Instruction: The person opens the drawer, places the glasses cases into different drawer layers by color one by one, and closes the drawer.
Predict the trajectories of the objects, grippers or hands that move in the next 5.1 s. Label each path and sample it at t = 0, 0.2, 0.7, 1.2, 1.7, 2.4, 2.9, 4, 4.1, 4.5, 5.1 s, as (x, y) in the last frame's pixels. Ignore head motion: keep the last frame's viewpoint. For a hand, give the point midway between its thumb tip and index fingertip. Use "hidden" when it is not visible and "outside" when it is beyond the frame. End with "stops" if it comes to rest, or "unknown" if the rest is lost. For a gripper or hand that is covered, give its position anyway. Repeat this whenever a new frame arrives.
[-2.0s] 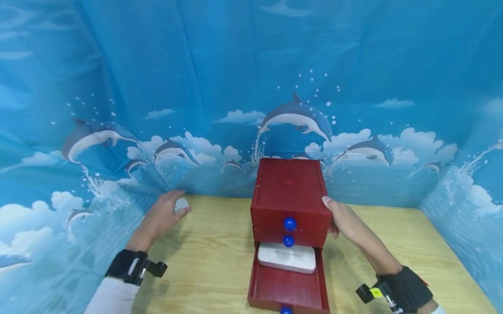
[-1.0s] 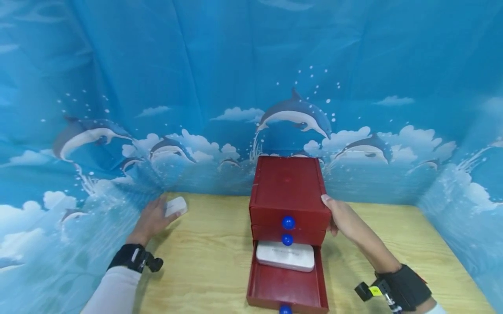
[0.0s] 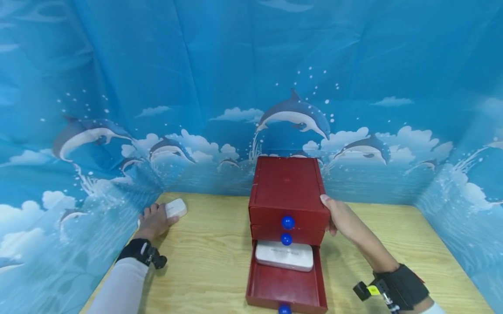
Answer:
white glasses case: (163, 213) (164, 214) (167, 220) (172, 222) (187, 228) (213, 236) (239, 244) (289, 270) (291, 272) (289, 275) (284, 282)
left hand: (169, 212) (169, 213) (168, 214) (175, 218) (192, 221) (218, 232) (243, 243) (294, 271) (296, 273) (295, 279) (284, 293)

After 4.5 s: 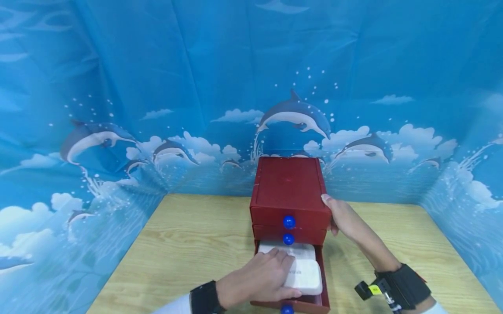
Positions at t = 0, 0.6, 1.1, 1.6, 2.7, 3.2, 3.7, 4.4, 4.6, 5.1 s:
white glasses case: (290, 275) (286, 282) (286, 283) (286, 284) (284, 284) (284, 284) (284, 284) (285, 282) (286, 281) (287, 275)
left hand: (296, 278) (286, 293) (291, 290) (291, 289) outside outside outside (285, 311) (285, 309) (290, 302)

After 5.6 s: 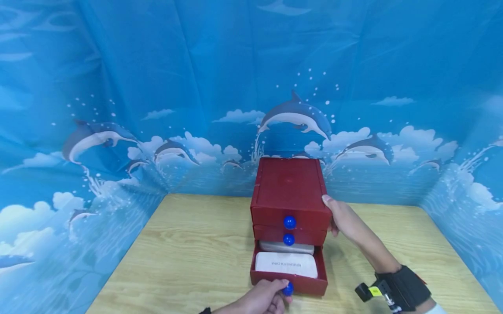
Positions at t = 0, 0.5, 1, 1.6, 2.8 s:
white glasses case: (286, 265) (286, 258) (287, 251) (287, 245) hidden
red drawer with blue knob: (288, 261) (289, 256) (289, 250) (289, 245) hidden
left hand: (289, 293) (289, 285) (289, 275) (289, 265) unknown

